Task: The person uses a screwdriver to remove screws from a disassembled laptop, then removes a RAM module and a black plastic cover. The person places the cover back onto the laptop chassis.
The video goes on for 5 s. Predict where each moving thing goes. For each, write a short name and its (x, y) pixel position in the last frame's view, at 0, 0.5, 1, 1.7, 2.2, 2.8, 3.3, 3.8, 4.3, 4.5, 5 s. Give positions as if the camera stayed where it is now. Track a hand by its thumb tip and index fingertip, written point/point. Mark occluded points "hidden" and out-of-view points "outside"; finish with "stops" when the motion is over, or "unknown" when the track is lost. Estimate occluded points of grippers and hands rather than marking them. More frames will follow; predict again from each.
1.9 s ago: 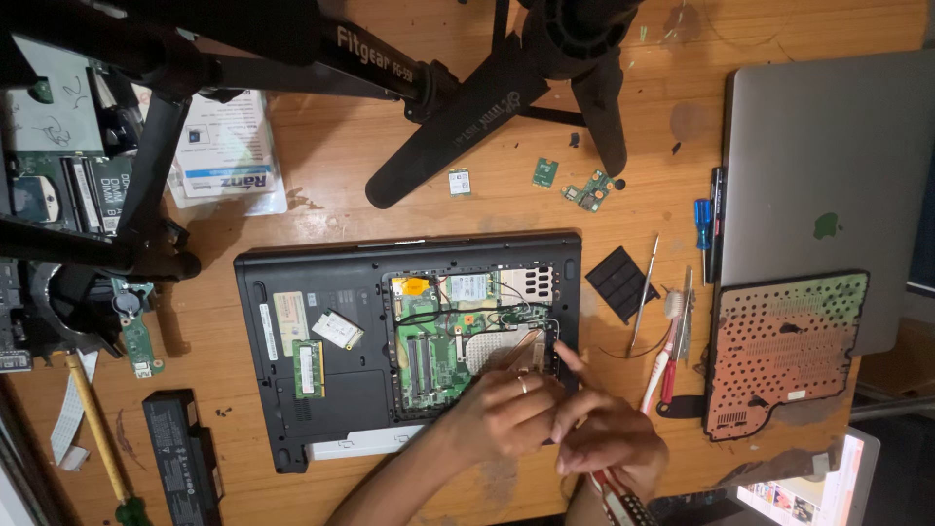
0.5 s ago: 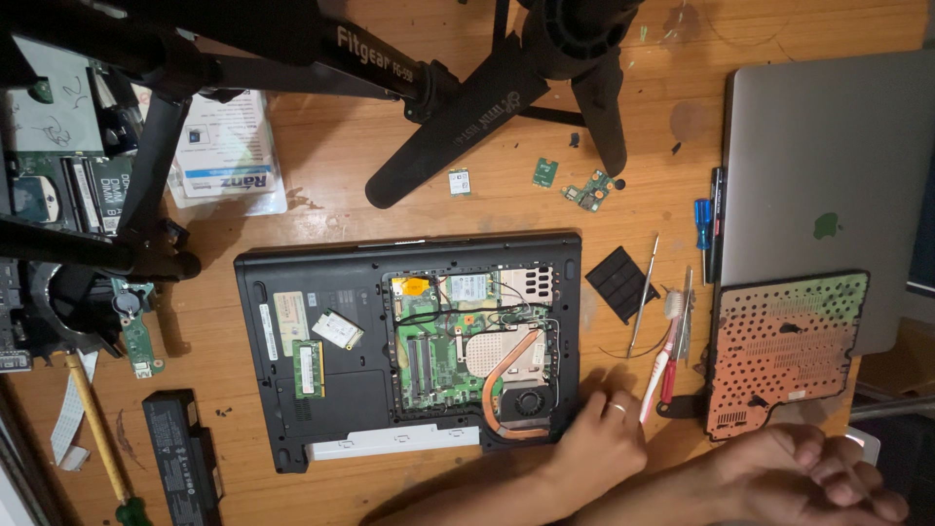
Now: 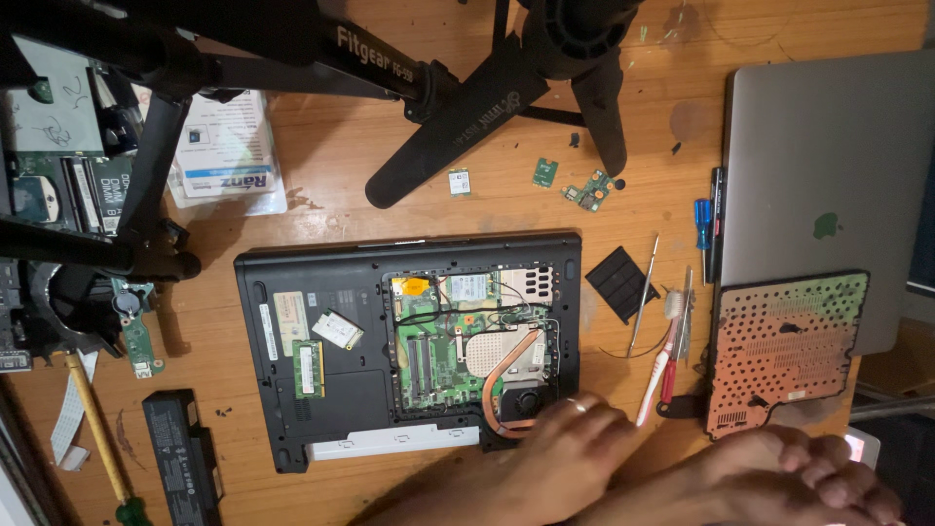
screwdriver with stars-and-stripes handle: hidden (711, 484) (701, 486) (573, 447) (521, 414) (498, 414) (494, 411) (500, 414) (490, 411) (479, 416) (477, 406)
left hand: (601, 459)/(629, 433) (528, 414)/(535, 413) (520, 400)/(525, 397) (407, 355)/(440, 324) (404, 352)/(425, 317) (464, 370)/(468, 353) (479, 371)/(473, 360) (468, 352)/(478, 357) (457, 347)/(468, 358) (463, 360)/(457, 365) (471, 366)/(465, 359)
right hand: (861, 525)/(822, 493) (652, 476)/(632, 450) (633, 461)/(625, 442) (507, 401)/(507, 392) (466, 373)/(483, 363) (456, 381)/(489, 365) (456, 392)/(482, 374) (461, 400)/(488, 376) (465, 374)/(481, 375) (483, 396)/(470, 397) (475, 393)/(460, 380)

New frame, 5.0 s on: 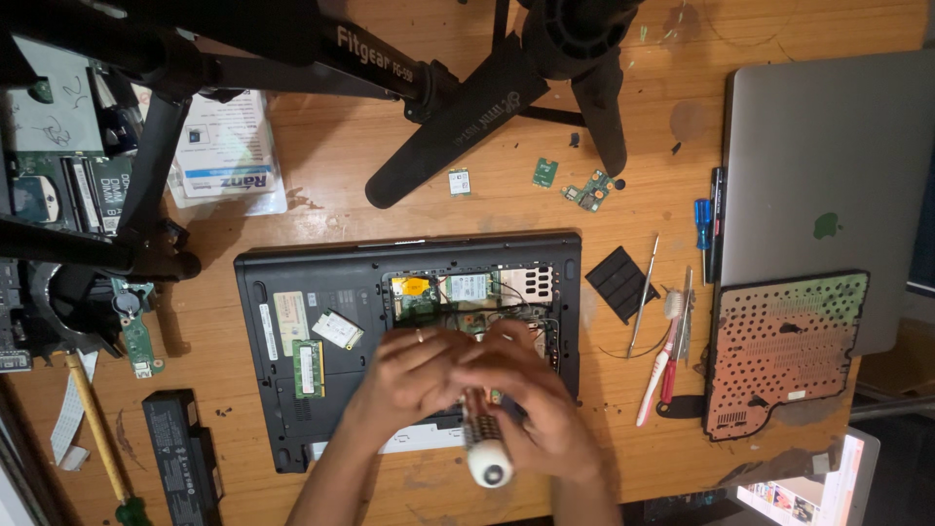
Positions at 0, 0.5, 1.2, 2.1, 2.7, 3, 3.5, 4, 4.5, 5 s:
screwdriver with stars-and-stripes handle: (476, 406) (469, 415) hidden hidden (705, 492) (694, 497) (700, 468) (619, 415) (601, 406) (577, 417)
left hand: (471, 367)/(465, 359) (466, 367)/(457, 365) (536, 422)/(554, 405) (578, 438)/(579, 427) (509, 420)/(514, 415) (499, 407)/(509, 404) (510, 390)/(516, 376) (473, 342)/(495, 319) (489, 353)/(500, 328) (520, 355)/(526, 345)
right hand: (475, 394)/(460, 380) (436, 427)/(453, 399) (529, 494)/(534, 484) outside/(703, 520) (639, 473)/(618, 456) (608, 460)/(611, 449) (612, 434)/(597, 417) (561, 387)/(555, 363) (537, 365)/(542, 359) (503, 382)/(532, 352)

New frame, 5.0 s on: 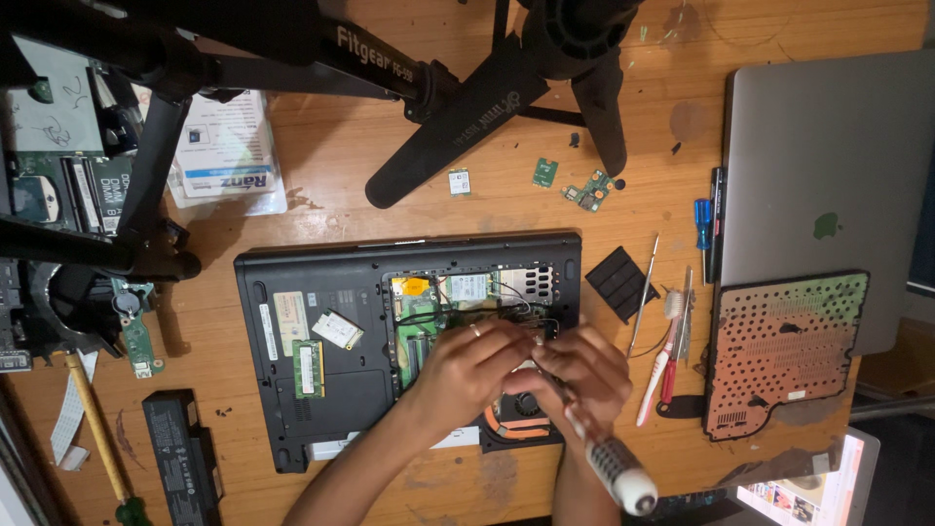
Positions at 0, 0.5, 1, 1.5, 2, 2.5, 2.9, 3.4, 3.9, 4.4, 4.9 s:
screwdriver with stars-and-stripes handle: (579, 419) (571, 413) (561, 416) (539, 420) (548, 430) (564, 423) (560, 416) (561, 420) (562, 421) (565, 423) (552, 430)
left hand: (521, 356)/(527, 346) (526, 348)/(536, 348) (532, 359)/(528, 352) (514, 357)/(540, 347) (519, 358)/(530, 351) (528, 353)/(535, 359) (532, 362)/(529, 360) (538, 354)/(528, 352) (532, 352)/(540, 357) (529, 360)/(531, 362) (528, 378)/(509, 374)
right hand: (504, 384)/(533, 354) (515, 385)/(542, 364) (518, 390)/(543, 377) (518, 422)/(536, 394) (532, 415)/(537, 403) (513, 424)/(530, 401) (530, 402)/(532, 383) (534, 432)/(551, 397) (524, 450)/(535, 403) (534, 442)/(553, 406) (515, 435)/(529, 405)

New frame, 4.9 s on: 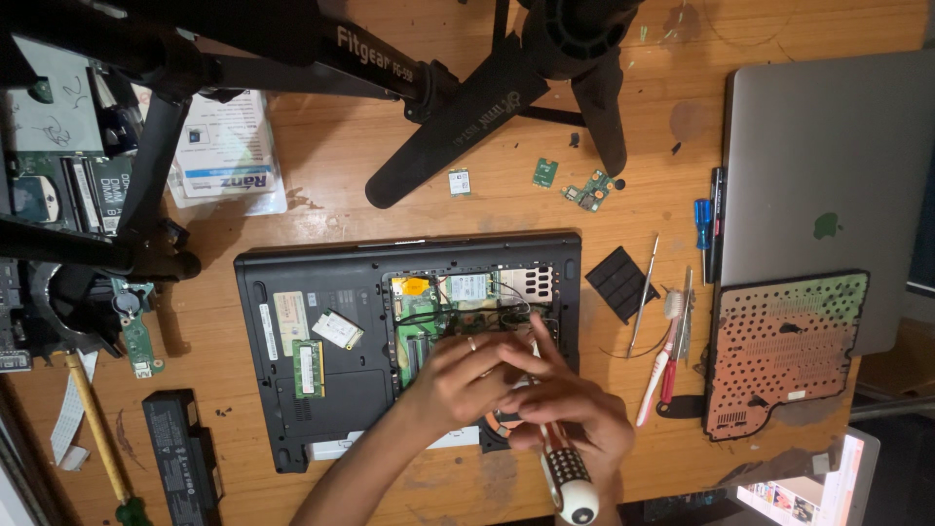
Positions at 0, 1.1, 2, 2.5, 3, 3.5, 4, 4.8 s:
screwdriver with stars-and-stripes handle: (552, 431) (555, 432) (553, 420) (564, 416) (572, 425) (572, 424) (586, 422) (586, 429)
left hand: (529, 379)/(510, 375) (523, 358)/(530, 362) (515, 363)/(534, 360) (491, 341)/(509, 318) (494, 334)/(502, 319) (495, 332)/(513, 305) (525, 359)/(530, 341) (524, 366)/(531, 357)
right hand: (516, 436)/(530, 406) (514, 440)/(537, 412) (522, 432)/(555, 411) (533, 428)/(562, 404) (537, 432)/(552, 401) (535, 437)/(557, 403) (549, 438)/(573, 401) (557, 455)/(580, 414)

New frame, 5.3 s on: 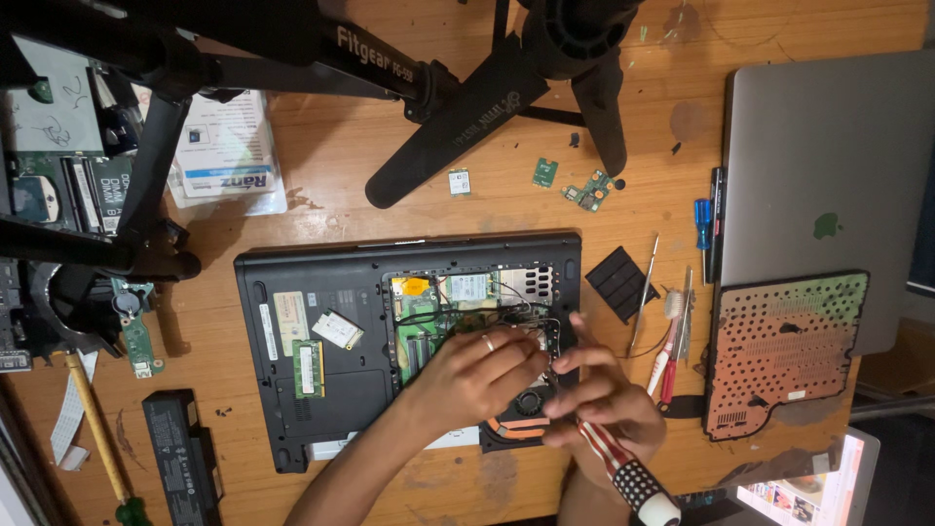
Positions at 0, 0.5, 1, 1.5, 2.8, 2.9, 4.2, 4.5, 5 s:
screwdriver with stars-and-stripes handle: (590, 430) (738, 500) (750, 498) (822, 484) (671, 463) (661, 458) (683, 432) (666, 414) (647, 421)
left hand: (525, 365)/(535, 357) (528, 362)/(528, 342) (601, 471)/(598, 450) (630, 427)/(637, 402) (514, 398)/(512, 392) (523, 402)/(519, 398) (511, 355)/(514, 325) (507, 351)/(511, 320) (517, 356)/(524, 331)
right hand: (548, 441)/(575, 408) (755, 508)/(728, 473) (858, 494)/(830, 485) (857, 507)/(813, 482) (607, 446)/(583, 421) (595, 437)/(572, 420) (602, 372)/(590, 358) (582, 364)/(574, 348) (576, 357)/(571, 353)

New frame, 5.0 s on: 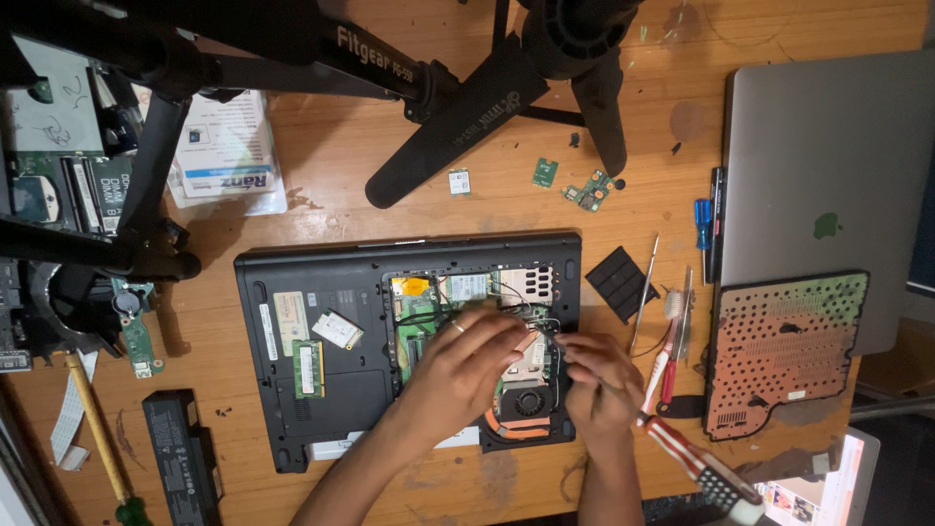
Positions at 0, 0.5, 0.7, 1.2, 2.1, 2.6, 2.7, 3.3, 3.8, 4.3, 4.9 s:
screwdriver with stars-and-stripes handle: (649, 424) (602, 398) (612, 400) (605, 404) (603, 408) (605, 410) (606, 408) (615, 404) (598, 410) (592, 402) (594, 418)
left hand: (518, 358)/(526, 333) (542, 352)/(553, 339) (537, 349)/(553, 343) (568, 357)/(561, 345) (553, 354)/(562, 353) (555, 356)/(571, 349) (554, 354)/(575, 349) (548, 346)/(562, 354) (562, 364)/(559, 363) (539, 358)/(566, 357) (554, 348)/(575, 354)
right hand: (577, 359)/(572, 355) (531, 349)/(563, 354) (537, 357)/(569, 347) (555, 377)/(575, 376) (564, 413)/(606, 391) (571, 419)/(627, 390) (572, 445)/(614, 388) (632, 509)/(659, 432) (616, 520)/(640, 436) (606, 486)/(618, 436) (585, 497)/(646, 437)

